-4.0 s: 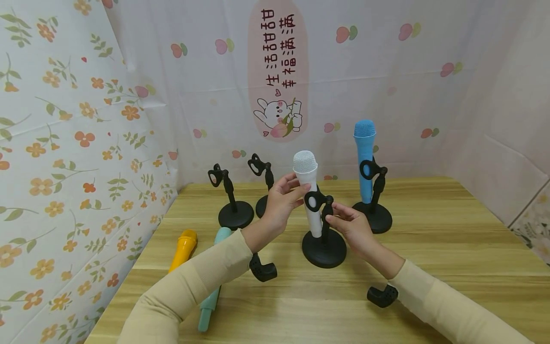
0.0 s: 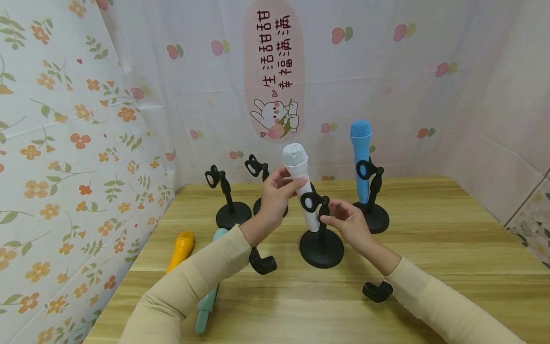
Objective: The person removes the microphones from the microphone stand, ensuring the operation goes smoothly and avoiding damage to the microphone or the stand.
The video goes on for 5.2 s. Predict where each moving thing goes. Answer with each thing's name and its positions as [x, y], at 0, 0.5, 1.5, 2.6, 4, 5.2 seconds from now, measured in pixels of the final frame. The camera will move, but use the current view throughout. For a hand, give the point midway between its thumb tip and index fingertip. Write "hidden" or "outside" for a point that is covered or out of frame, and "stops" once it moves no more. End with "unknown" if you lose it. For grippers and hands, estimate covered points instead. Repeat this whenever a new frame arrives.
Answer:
white microphone: [303, 188] [302, 185] [297, 180] [278, 176] [276, 201] [270, 221]
left hand: [304, 172] [301, 169] [296, 164] [273, 160] [274, 176] [272, 193]

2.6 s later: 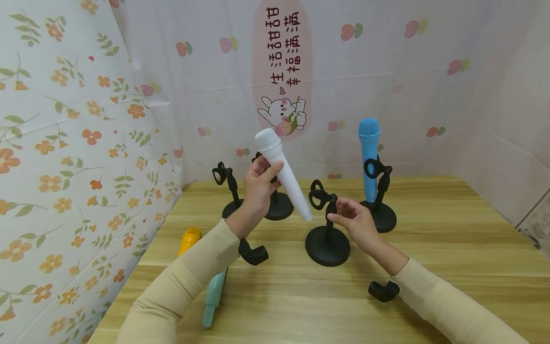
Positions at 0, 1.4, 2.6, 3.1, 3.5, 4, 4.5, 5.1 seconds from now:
white microphone: [285, 174] [284, 199] [277, 219] [275, 229] [273, 240] [273, 249] [270, 255] [266, 264]
black microphone stand: [329, 228] [329, 228] [330, 222] [330, 213] [328, 204] [324, 195] [321, 189] [318, 183]
left hand: [281, 158] [281, 173] [279, 191] [278, 201] [276, 211] [276, 219] [274, 225] [270, 235]
right hand: [334, 210] [333, 210] [335, 204] [335, 195] [333, 185] [330, 175] [325, 170] [322, 164]

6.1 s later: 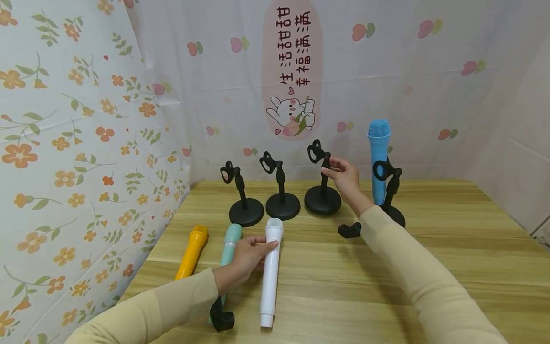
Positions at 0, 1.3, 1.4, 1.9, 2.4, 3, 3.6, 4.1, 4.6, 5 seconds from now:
left hand: [276, 243] [274, 247] [274, 247] [273, 247] [272, 246] [271, 244] [270, 244] [268, 240] [267, 230] [277, 218]
right hand: [328, 163] [323, 166] [322, 166] [323, 167] [323, 167] [322, 166] [323, 166] [324, 167] [330, 169] [333, 176]

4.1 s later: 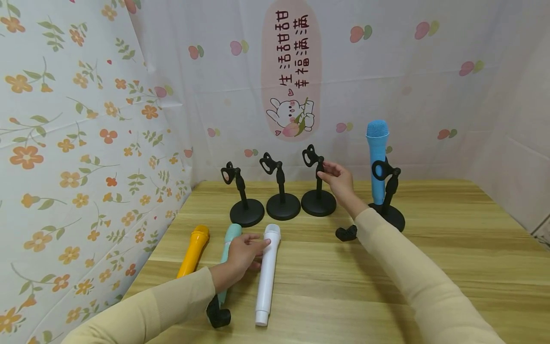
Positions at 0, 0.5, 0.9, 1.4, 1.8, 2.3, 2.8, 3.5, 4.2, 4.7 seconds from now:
left hand: [268, 239] [267, 229] [276, 218] [286, 203] [299, 195] [319, 186] [346, 178] [359, 165] [367, 153] [377, 150]
right hand: [324, 167] [329, 169] [332, 176] [344, 184] [357, 188] [370, 194] [380, 197] [401, 195] [400, 188] [398, 184]

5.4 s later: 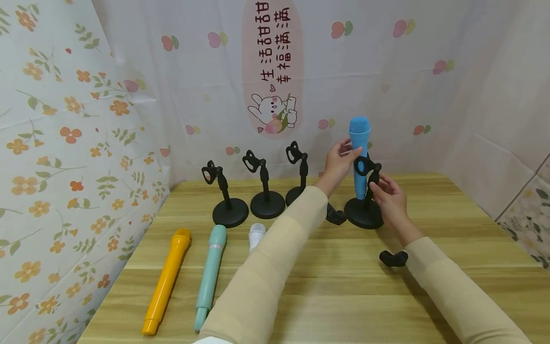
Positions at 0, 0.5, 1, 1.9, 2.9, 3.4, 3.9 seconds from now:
blue microphone: [360, 157] [360, 157] [360, 157] [360, 158] [357, 162] [354, 166] [351, 173]
black microphone stand: [370, 195] [370, 195] [371, 194] [372, 195] [372, 204] [367, 211] [366, 220]
left hand: [360, 142] [363, 142] [363, 143] [363, 144] [360, 147] [357, 152] [355, 160]
right hand: [378, 177] [378, 177] [377, 176] [378, 178] [378, 184] [374, 188] [371, 197]

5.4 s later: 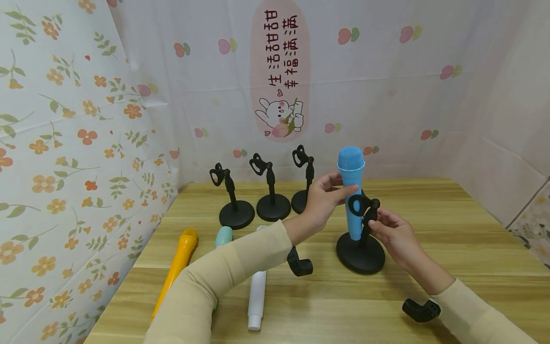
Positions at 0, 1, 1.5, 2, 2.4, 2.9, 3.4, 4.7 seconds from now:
left hand: [357, 180] [354, 182] [354, 182] [355, 182] [355, 182] [355, 182] [355, 180] [347, 174]

